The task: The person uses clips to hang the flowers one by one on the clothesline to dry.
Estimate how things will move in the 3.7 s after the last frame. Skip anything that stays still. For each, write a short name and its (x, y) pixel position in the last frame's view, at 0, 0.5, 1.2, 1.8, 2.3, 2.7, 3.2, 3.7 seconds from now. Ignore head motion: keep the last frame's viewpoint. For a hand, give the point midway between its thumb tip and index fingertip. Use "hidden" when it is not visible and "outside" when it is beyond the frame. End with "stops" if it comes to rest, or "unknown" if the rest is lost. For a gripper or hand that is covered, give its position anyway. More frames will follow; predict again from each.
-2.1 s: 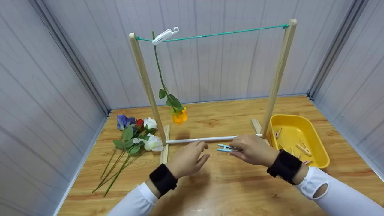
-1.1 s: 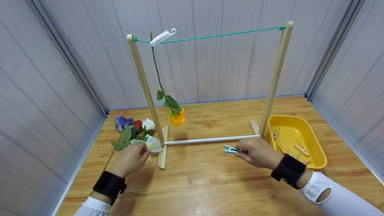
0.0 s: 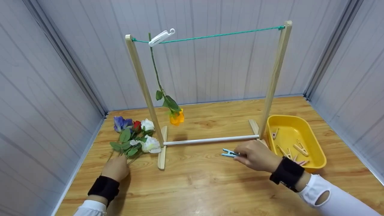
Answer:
white rose with leafy stem: (129, 152) (131, 152) (124, 144) (117, 133) (118, 129) (120, 127) (116, 125) (124, 119)
white iris with thin stem: (134, 156) (134, 156) (134, 156) (134, 156) (134, 156) (129, 165) (123, 176) (124, 175)
left hand: (123, 165) (121, 166) (111, 150) (107, 136) (106, 135) (111, 119) (117, 109) (116, 102)

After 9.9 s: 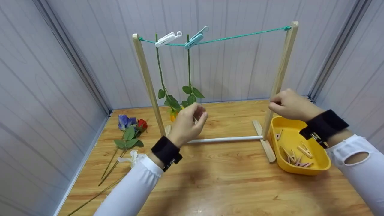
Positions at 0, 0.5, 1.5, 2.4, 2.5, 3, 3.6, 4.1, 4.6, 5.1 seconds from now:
pale pink clip: (279, 135) (279, 135) (278, 134) (279, 135) (282, 135) (287, 125) (266, 125) (247, 132) (234, 139) (230, 141)
left hand: (204, 112) (208, 130) (209, 142) (209, 147) (209, 147) (209, 146) (212, 143) (220, 142) (227, 145) (222, 145)
right hand: (273, 107) (280, 132) (276, 132) (281, 135) (281, 132) (281, 122) (263, 125) (244, 134) (232, 140) (229, 143)

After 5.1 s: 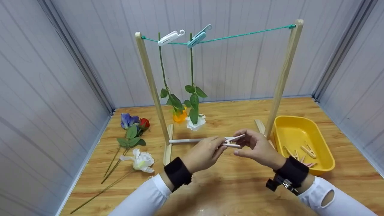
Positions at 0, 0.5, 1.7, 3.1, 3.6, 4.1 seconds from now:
white iris with thin stem: (119, 179) (119, 179) (119, 179) hidden (138, 155) (137, 164)
pale pink clip: (233, 142) (228, 146) (232, 147) (233, 152) stops
left hand: (225, 145) (221, 147) (178, 143) unknown
right hand: (232, 143) (230, 147) (235, 150) (237, 155) stops

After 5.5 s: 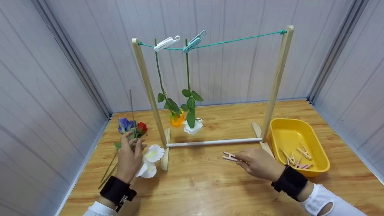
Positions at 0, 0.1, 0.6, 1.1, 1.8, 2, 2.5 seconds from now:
white iris with thin stem: (135, 139) (134, 138) (150, 141) (177, 142) (201, 119) (206, 110) (212, 93)
pale pink clip: (230, 157) (230, 157) (232, 149) (235, 130) (233, 96) (233, 86) (236, 60)
left hand: (135, 135) (137, 134) (152, 133) (179, 132) (203, 107) (208, 100) (213, 82)
right hand: (234, 160) (234, 160) (234, 152) (239, 134) (240, 101) (239, 91) (241, 63)

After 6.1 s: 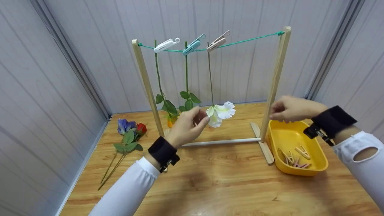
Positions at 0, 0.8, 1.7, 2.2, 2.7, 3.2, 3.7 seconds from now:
cream yellow clip: (288, 158) (288, 158) (286, 152) (285, 134) (260, 133) (239, 139) (230, 144)
left hand: (206, 118) (210, 149) (211, 158) (211, 151) (219, 148) (225, 144) (227, 147)
right hand: (269, 117) (279, 147) (281, 142) (278, 130) (259, 128) (242, 138) (234, 144)

